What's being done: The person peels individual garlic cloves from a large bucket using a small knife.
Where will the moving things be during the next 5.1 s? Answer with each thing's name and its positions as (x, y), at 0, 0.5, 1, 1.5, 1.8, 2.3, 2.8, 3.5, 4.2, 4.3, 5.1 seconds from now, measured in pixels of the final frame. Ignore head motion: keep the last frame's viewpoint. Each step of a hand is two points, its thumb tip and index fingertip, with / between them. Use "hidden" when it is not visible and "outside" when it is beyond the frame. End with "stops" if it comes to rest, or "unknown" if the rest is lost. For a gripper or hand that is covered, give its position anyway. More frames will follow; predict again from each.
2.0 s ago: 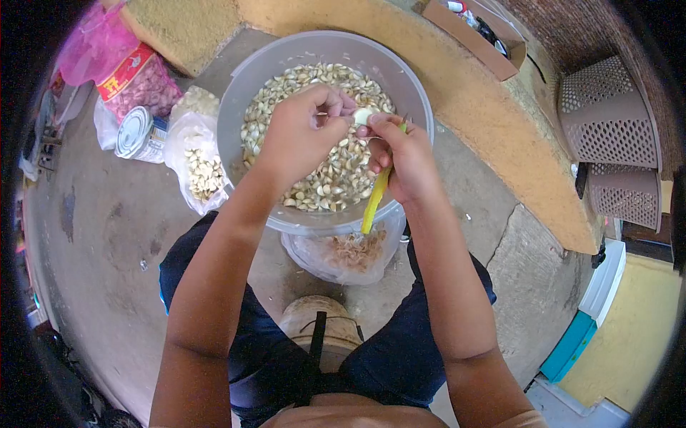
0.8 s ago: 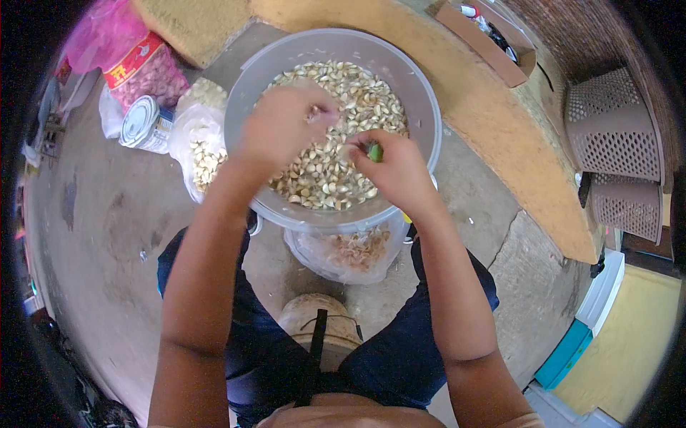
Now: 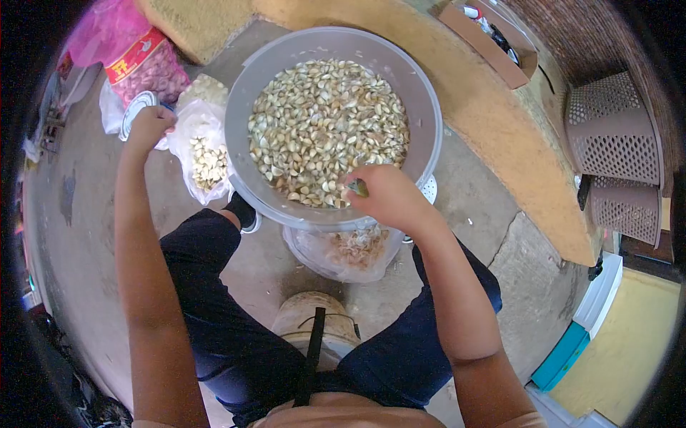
small knife with yellow-green handle: (361, 189) (393, 207) (320, 188) (354, 187) (404, 180) (423, 169) (404, 151) (414, 158) (404, 136) (404, 131) (418, 130)
handful of garlic cloves: hidden hidden hidden hidden hidden hidden hidden (327, 164) (342, 119) (340, 119) (350, 120)
left hand: (171, 119)/(171, 123) (205, 87)/(203, 97) (174, 54)/(183, 58) (205, 70)/(209, 76) (259, 124)/(257, 124) (298, 166)/(292, 169) (325, 165)/(319, 156) (332, 155)/(335, 153) (333, 115)/(367, 105) (327, 114)/(363, 99) (358, 92)/(369, 107)
right hand: (352, 195)/(353, 184) (358, 207)/(359, 202) (291, 170)/(295, 163) (326, 171)/(337, 172) (380, 153)/(396, 138) (407, 150)/(418, 146) (399, 152)/(410, 143) (413, 163)/(420, 154) (372, 120)/(377, 112) (370, 110)/(373, 101) (384, 116)/(390, 98)

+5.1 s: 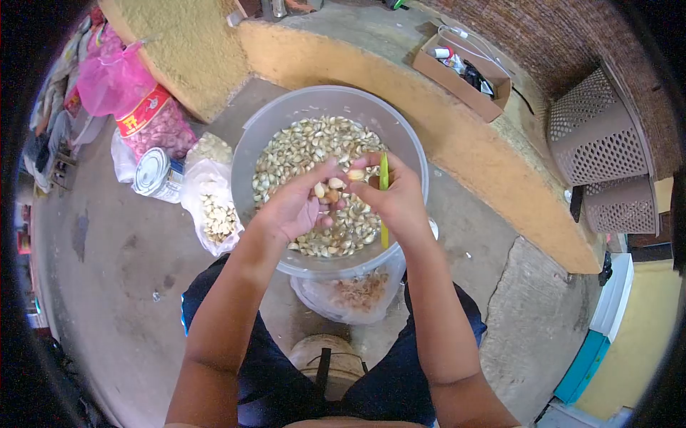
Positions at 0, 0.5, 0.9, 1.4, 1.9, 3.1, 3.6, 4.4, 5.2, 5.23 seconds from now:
small knife with yellow-green handle: (384, 193) (373, 181) (362, 183) (355, 189) (352, 181) (347, 185) (346, 188) (365, 187) (373, 188) (373, 188)
handful of garlic cloves: (329, 190) (320, 197) (317, 191) (308, 183) (316, 187) (304, 188) (308, 186) (314, 184) (311, 173) (314, 174)
pale garlic clove: (356, 174) (346, 169) (334, 169) (324, 165) (329, 166) (328, 172) (329, 171) (339, 176) (344, 176) (345, 176)
left hand: (332, 167)/(344, 177) (337, 175)/(346, 175) (322, 166)/(331, 170) (314, 163)/(324, 168) (319, 166)/(329, 172) (323, 166)/(335, 169) (315, 162)/(328, 169) (331, 164)/(342, 167) (335, 168)/(337, 168) (337, 170)/(338, 170)
right hand: (354, 186)/(359, 168) (347, 181)/(363, 167) (336, 184)/(346, 176) (338, 179)/(340, 172) (332, 180)/(346, 178) (330, 181)/(344, 189) (328, 189)/(343, 184) (345, 181)/(351, 176) (351, 181)/(355, 175) (351, 182)/(356, 175)

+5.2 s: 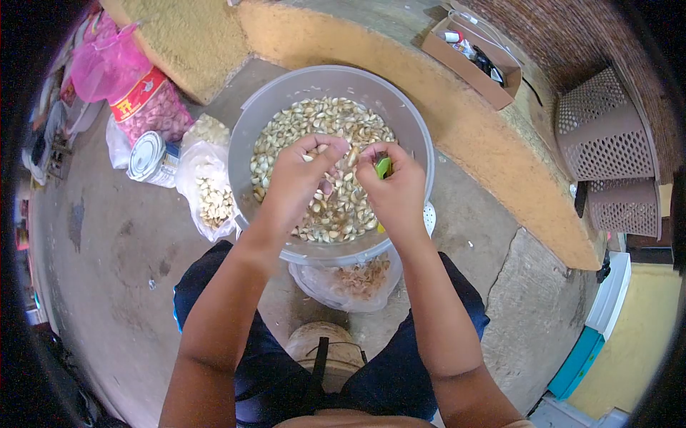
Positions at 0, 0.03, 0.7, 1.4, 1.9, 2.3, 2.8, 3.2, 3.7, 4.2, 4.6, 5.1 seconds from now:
small knife with yellow-green handle: (384, 171) (384, 171) (380, 200) (383, 198) (386, 200) (383, 202) (386, 196) (387, 178) (380, 189) (378, 205) (379, 202) (370, 205)
handful of garlic cloves: (316, 153) (319, 154) (317, 165) (317, 158) (327, 158) (325, 160) (317, 155) (320, 156) (308, 151) (308, 153) (315, 160) (316, 171)
pale garlic clove: (353, 157) (353, 157) (358, 163) (355, 152) (371, 147) (364, 150) (357, 157) (356, 155) (350, 162) (364, 148) (377, 144) (353, 144)
left hand: (343, 148)/(345, 149) (345, 151)/(345, 151) (345, 157)/(349, 164) (343, 151)/(347, 155) (355, 158)/(352, 157) (347, 162)/(343, 154) (341, 157)/(339, 154) (343, 158)/(342, 157) (330, 150)/(332, 151) (333, 155)/(335, 155) (340, 163)/(340, 165) (343, 155)/(348, 156)
right hand: (360, 164)/(365, 156) (360, 164)/(365, 157) (372, 155)/(367, 153) (360, 154)/(355, 151) (367, 154)/(362, 145) (358, 157)/(358, 165) (350, 167)/(352, 161) (349, 170)/(365, 149) (346, 175)/(351, 160) (373, 150)/(355, 147) (391, 140)/(366, 144) (360, 148)/(348, 146)

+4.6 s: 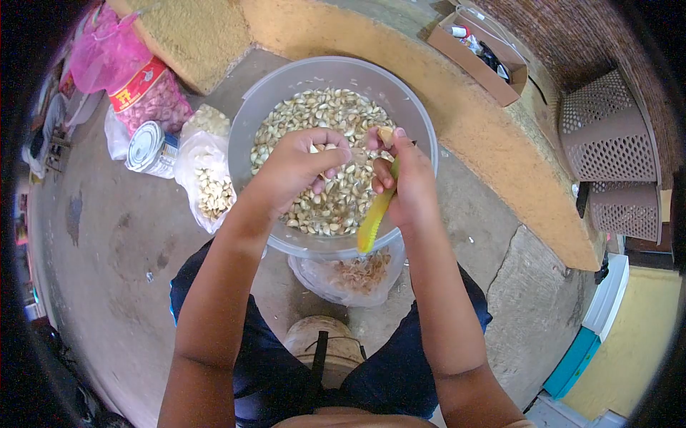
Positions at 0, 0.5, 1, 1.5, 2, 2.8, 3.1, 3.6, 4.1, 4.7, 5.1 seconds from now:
small knife with yellow-green handle: (386, 195) (377, 198) (377, 197) (369, 199) (365, 201) (395, 192) (398, 200) (347, 203) (349, 192) (375, 172) (386, 194)
handful of garlic cloves: (320, 150) (321, 161) (316, 140) (321, 146) (323, 147) hidden hidden hidden hidden (330, 175) (332, 165)
pale garlic clove: (385, 135) (360, 135) (359, 141) (355, 137) (354, 137) (384, 131) (377, 150) hidden hidden (340, 159) (359, 139)
left hand: (346, 154)/(347, 156) (350, 146)/(354, 147) (343, 141)/(342, 140) (347, 148)/(341, 139) (348, 150)/(342, 145) (372, 293)/(370, 282) (366, 282)/(369, 273) (352, 288)/(356, 281) (354, 282)/(359, 271) (344, 135)/(352, 149) (346, 134)/(352, 141)
right hand: (400, 131)/(373, 135) (367, 139)/(354, 136) (376, 132)/(351, 145) (366, 137)/(349, 156) (365, 138)/(346, 144) (391, 133)/(379, 141) (376, 149)/(377, 153) (338, 213)/(342, 207) (335, 188)/(338, 176) (342, 171)/(349, 148) (368, 145)/(362, 144)

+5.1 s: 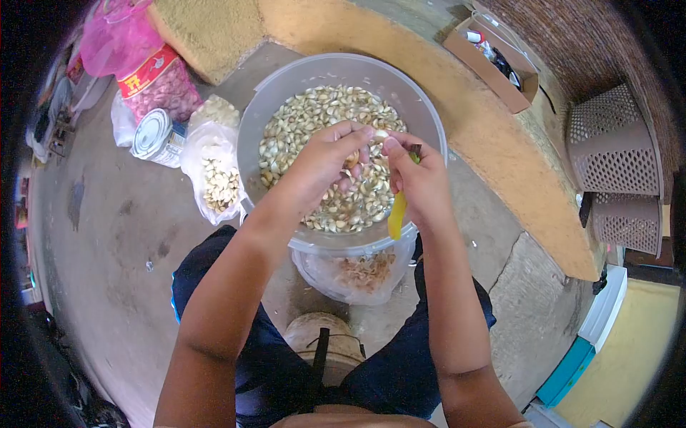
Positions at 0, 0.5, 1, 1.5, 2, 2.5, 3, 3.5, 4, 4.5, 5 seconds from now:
small knife with yellow-green handle: (403, 193) (406, 169) (395, 171) (403, 194) (399, 200) (392, 204) (391, 180) (394, 194) (391, 171) (394, 189) (416, 238)
handful of garlic cloves: (352, 160) (342, 141) (340, 144) (339, 142) (340, 142) (334, 136) (336, 163) (339, 159) (342, 156) (333, 141) (325, 127)
pale garlic clove: (379, 136) (371, 140) (368, 148) (380, 147) (376, 157) (366, 149) (364, 148) (365, 160) (366, 159) (366, 153) hidden
left hand: (368, 130)/(372, 137) (362, 143)/(357, 138) (362, 150)/(351, 149) (360, 148)/(353, 152) (358, 153)/(355, 155) (354, 142)/(353, 146) (352, 140)/(347, 145) (338, 126)/(337, 131) (354, 159)/(349, 152) (350, 147)/(349, 148) (348, 131)/(354, 129)
right hand: (388, 142)/(381, 141) (376, 151)/(381, 136) (375, 155)/(370, 144) (378, 149)/(378, 145) (374, 158)/(373, 156) (369, 152)/(368, 148) (359, 160)/(367, 146) (362, 169)/(367, 163) (366, 170)/(374, 160) (362, 168)/(367, 155) (367, 209)/(372, 208)

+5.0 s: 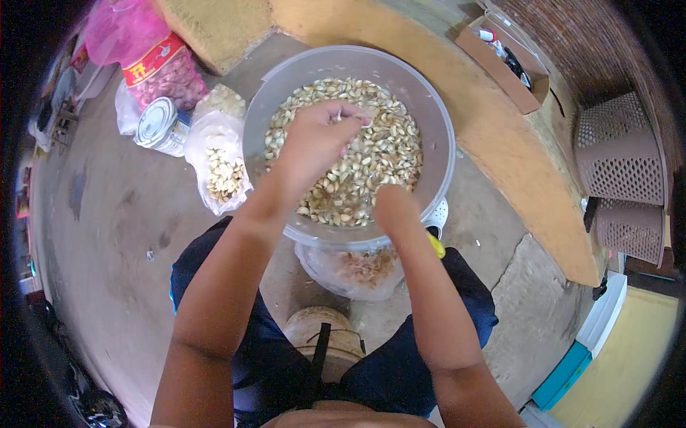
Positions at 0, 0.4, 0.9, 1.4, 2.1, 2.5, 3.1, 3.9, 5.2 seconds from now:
small knife with yellow-green handle: (423, 235) (409, 226) (381, 208) (403, 195) (433, 257) (436, 248) (432, 251) (407, 205) (408, 187)
handful of garlic cloves: (337, 118) (352, 130) (356, 144) (352, 144) (346, 145) (348, 153) (352, 133) (358, 144) (345, 154)
slim tan garlic clove: hidden hidden hidden hidden (358, 129) (365, 134) (375, 141) (377, 153) (373, 171)
left hand: (360, 123)/(366, 122) (371, 134)/(374, 134) (365, 150)/(364, 142) (385, 130)/(388, 133) (352, 119)/(384, 129) (375, 127)/(386, 124) (384, 151)/(370, 136) (378, 163)/(373, 147) (371, 179)/(359, 172)
right hand: (375, 204)/(379, 203) (312, 183)/(315, 179) (381, 138)/(370, 149) (387, 194)/(390, 196) (385, 253)/(385, 252) (384, 245)/(384, 238) (384, 256)/(376, 244) (384, 166)/(380, 163) (378, 176)/(386, 174)

